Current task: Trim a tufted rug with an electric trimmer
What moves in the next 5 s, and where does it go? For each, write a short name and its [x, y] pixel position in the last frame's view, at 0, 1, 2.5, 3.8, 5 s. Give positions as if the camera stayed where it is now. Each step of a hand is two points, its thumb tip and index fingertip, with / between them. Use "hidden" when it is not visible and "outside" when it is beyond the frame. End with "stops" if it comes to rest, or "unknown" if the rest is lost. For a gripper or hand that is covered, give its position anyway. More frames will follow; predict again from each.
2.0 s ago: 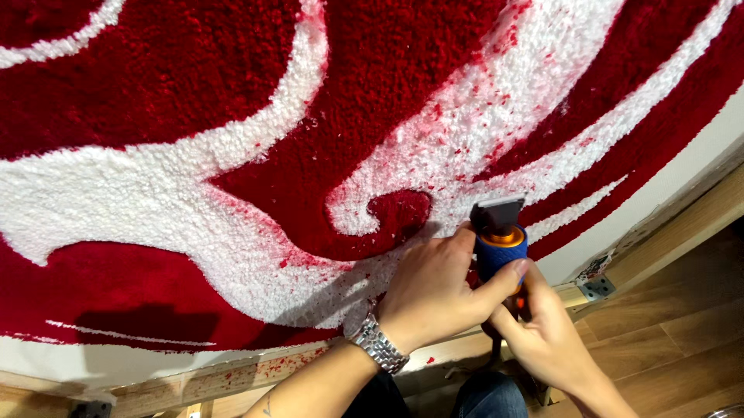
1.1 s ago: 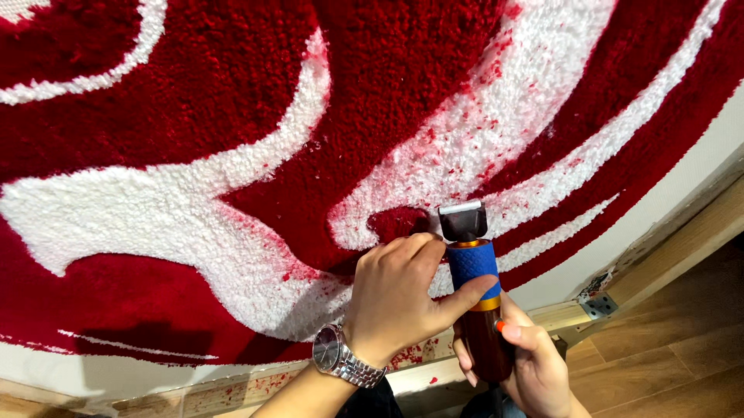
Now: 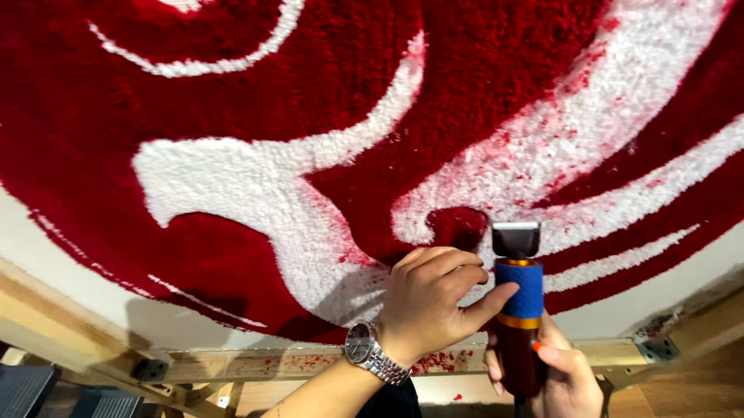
electric trimmer with blue grip: [520, 304] [517, 320] [483, 352] [468, 338] [465, 334]
left hand: [513, 288]/[485, 285] [460, 285]/[449, 279] [459, 330]/[455, 312] [466, 328]/[472, 326] [460, 325]/[464, 324]
right hand: [547, 347]/[500, 313] [540, 362]/[499, 333] [496, 387]/[468, 356] [472, 350]/[450, 340] [470, 347]/[449, 338]

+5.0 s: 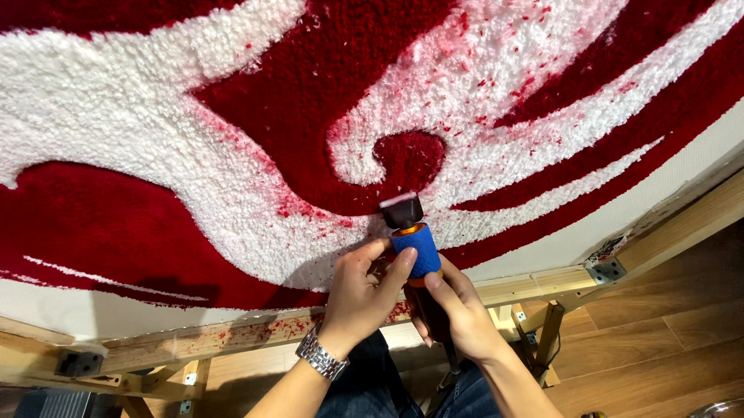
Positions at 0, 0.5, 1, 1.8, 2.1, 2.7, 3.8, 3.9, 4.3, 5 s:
electric trimmer with blue grip: [420, 262] [423, 266] [421, 260] [421, 267] [418, 265] [419, 256] [403, 266] [403, 264] [401, 260] [429, 264]
left hand: [413, 253]/[419, 253] [417, 255]/[422, 260] [414, 249]/[417, 259] [415, 254]/[420, 250] [411, 253]/[415, 260] [411, 243]/[416, 245] [395, 252]/[404, 252] [395, 252]/[404, 249] [391, 247]/[400, 249] [409, 256]/[409, 278]
right hand: [426, 276]/[404, 270] [429, 277]/[410, 280] [429, 272]/[406, 271] [429, 278]/[406, 276] [426, 276]/[402, 276] [426, 269]/[406, 274] [411, 279]/[387, 272] [409, 277]/[389, 277] [407, 273]/[386, 272] [437, 284]/[424, 277]

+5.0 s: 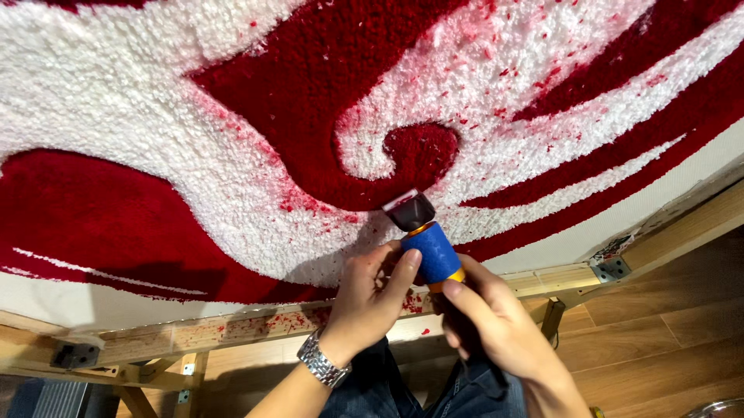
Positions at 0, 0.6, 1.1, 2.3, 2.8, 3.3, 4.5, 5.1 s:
electric trimmer with blue grip: [437, 264] [478, 239] [479, 233] [461, 231] [450, 232] [440, 232] [458, 235] [443, 237]
left hand: [417, 256]/[416, 278] [439, 240]/[466, 255] [443, 240]/[476, 254] [426, 238]/[470, 264] [417, 239]/[461, 266] [407, 240]/[450, 265] [421, 237]/[464, 263] [407, 238]/[445, 258]
right hand: [445, 285]/[430, 277] [488, 270]/[487, 273] [490, 265]/[514, 272] [473, 259]/[490, 263] [460, 260]/[480, 262] [449, 258]/[477, 268] [471, 257]/[486, 275] [454, 253]/[464, 272]

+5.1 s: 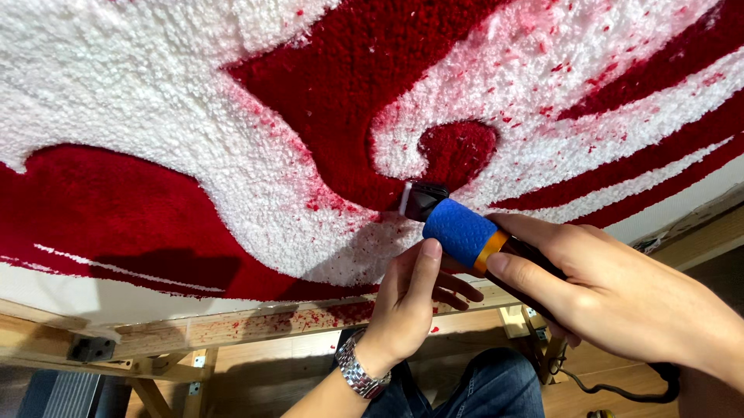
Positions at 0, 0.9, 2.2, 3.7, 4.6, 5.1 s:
electric trimmer with blue grip: [472, 242] [458, 239] [453, 240] [439, 244] [443, 249] [434, 247]
left hand: [434, 241]/[471, 262] [421, 238]/[453, 266] [418, 242]/[441, 264] [402, 250]/[405, 246] [409, 248]/[415, 276] [399, 250]/[405, 262]
right hand: [487, 259]/[496, 280] [475, 253]/[470, 266] [474, 258]/[478, 281] [464, 262]/[433, 252] [464, 270]/[445, 282] [453, 269]/[428, 269]

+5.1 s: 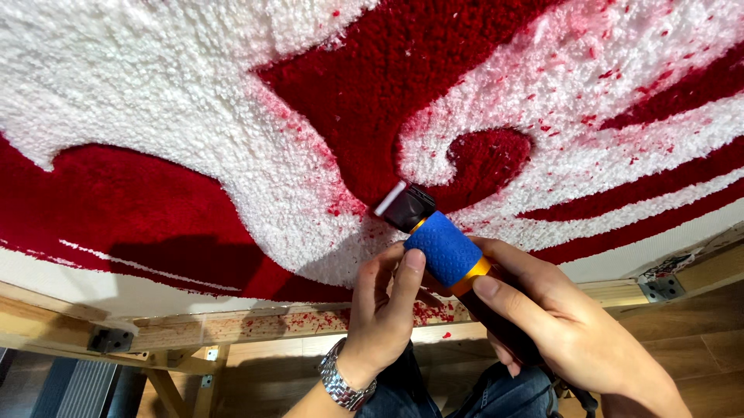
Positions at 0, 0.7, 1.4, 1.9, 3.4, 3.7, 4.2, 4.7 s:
electric trimmer with blue grip: [453, 258] [445, 257] [437, 265] [455, 276] [431, 268] [427, 267] [421, 265] [456, 285]
left hand: [416, 258]/[421, 271] [411, 255]/[404, 288] [399, 267]/[400, 261] [422, 264]/[418, 295] [393, 257]/[403, 279] [391, 257]/[404, 266] [379, 262]/[380, 248] [426, 270]/[439, 292]
right hand: [474, 283]/[446, 281] [468, 283]/[432, 262] [460, 294]/[425, 255] [472, 303]/[446, 270] [445, 298]/[427, 254] [442, 299]/[424, 251] [438, 298]/[418, 250] [468, 310]/[449, 275]

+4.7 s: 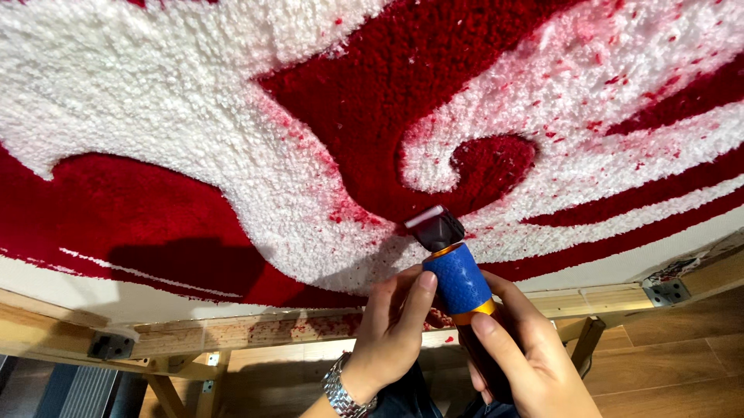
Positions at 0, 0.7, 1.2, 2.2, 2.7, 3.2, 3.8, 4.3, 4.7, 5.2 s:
electric trimmer with blue grip: [463, 291] [452, 285] [452, 287] [446, 282] [440, 281] [433, 281] [431, 295] [418, 287] [412, 286] [406, 284]
left hand: [432, 276]/[445, 298] [420, 269]/[430, 297] [419, 270]/[416, 304] [412, 267]/[417, 297] [405, 264]/[405, 299] [398, 265]/[400, 297] [402, 273]/[410, 301] [388, 267]/[402, 292] [380, 266]/[392, 291] [373, 263]/[386, 283]
right hand: [475, 317]/[455, 280] [464, 308]/[444, 276] [464, 312]/[443, 278] [458, 305]/[438, 270] [453, 305]/[434, 268] [448, 309]/[428, 270] [443, 318]/[436, 275] [430, 311]/[422, 269] [424, 312]/[419, 266] [417, 309]/[412, 262]

